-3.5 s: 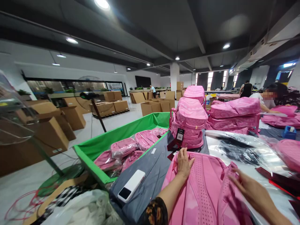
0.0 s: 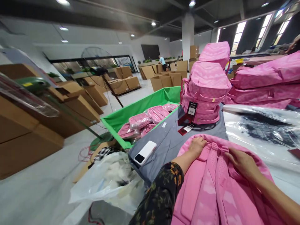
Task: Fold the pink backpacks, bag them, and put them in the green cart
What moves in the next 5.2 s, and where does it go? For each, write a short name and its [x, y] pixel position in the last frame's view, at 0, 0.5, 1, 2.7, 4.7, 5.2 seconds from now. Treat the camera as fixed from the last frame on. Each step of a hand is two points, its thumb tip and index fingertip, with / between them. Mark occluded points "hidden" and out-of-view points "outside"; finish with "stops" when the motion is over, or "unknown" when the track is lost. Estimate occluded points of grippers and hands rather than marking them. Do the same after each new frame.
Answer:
pink backpack: [218, 191] [220, 182] [221, 175] [213, 168] [210, 160] [213, 168]
left hand: [205, 144]/[205, 146] [234, 166]/[224, 145] [232, 161]/[228, 146] [220, 156]/[225, 145] [225, 156]/[226, 144] [222, 156]/[225, 146]
right hand: [225, 153]/[224, 152] [228, 147]/[224, 143] [243, 149]/[236, 143] [205, 145]/[204, 135] [195, 130]/[195, 127] [193, 134]/[195, 132]

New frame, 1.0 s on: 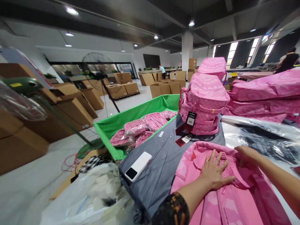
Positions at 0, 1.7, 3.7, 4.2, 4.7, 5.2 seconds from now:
pink backpack: [223, 194] [214, 185] [211, 176] [214, 185] [218, 196] [223, 211]
left hand: [235, 179]/[229, 161] [221, 172]/[227, 159] [226, 172]/[227, 158] [223, 171]/[226, 160] unknown
right hand: [245, 163]/[237, 156] [205, 157]/[203, 146] [194, 141]/[194, 137] [192, 144]/[194, 142] unknown

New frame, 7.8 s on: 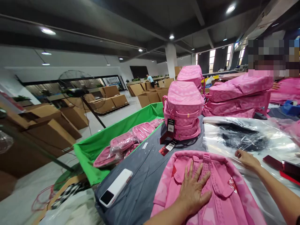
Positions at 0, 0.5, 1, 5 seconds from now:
pink backpack: [204, 200] [205, 203] outside outside
clear plastic bag: [244, 142] [237, 146] [221, 181] outside
left hand: [213, 196]/[211, 173] [214, 193]/[210, 174] [199, 203]/[196, 213] outside
right hand: [230, 158]/[236, 159] [236, 136]/[239, 142] [208, 213]/[205, 203] unknown

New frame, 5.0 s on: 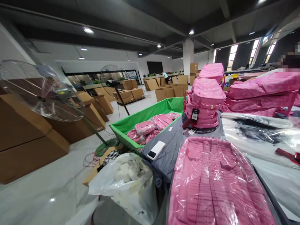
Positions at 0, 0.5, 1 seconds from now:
pink backpack: [216, 187] [217, 167] [213, 157]
clear plastic bag: [216, 186] [217, 172] [215, 173]
left hand: [176, 194]/[177, 188] [200, 191]/[197, 184] [204, 222]/[202, 214]

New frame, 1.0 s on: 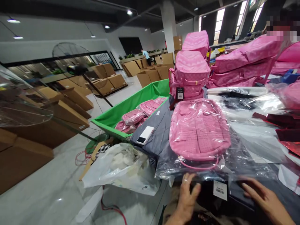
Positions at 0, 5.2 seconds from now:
clear plastic bag: [202, 142] [202, 150]
left hand: [193, 180]/[192, 175] [153, 180]/[159, 175]

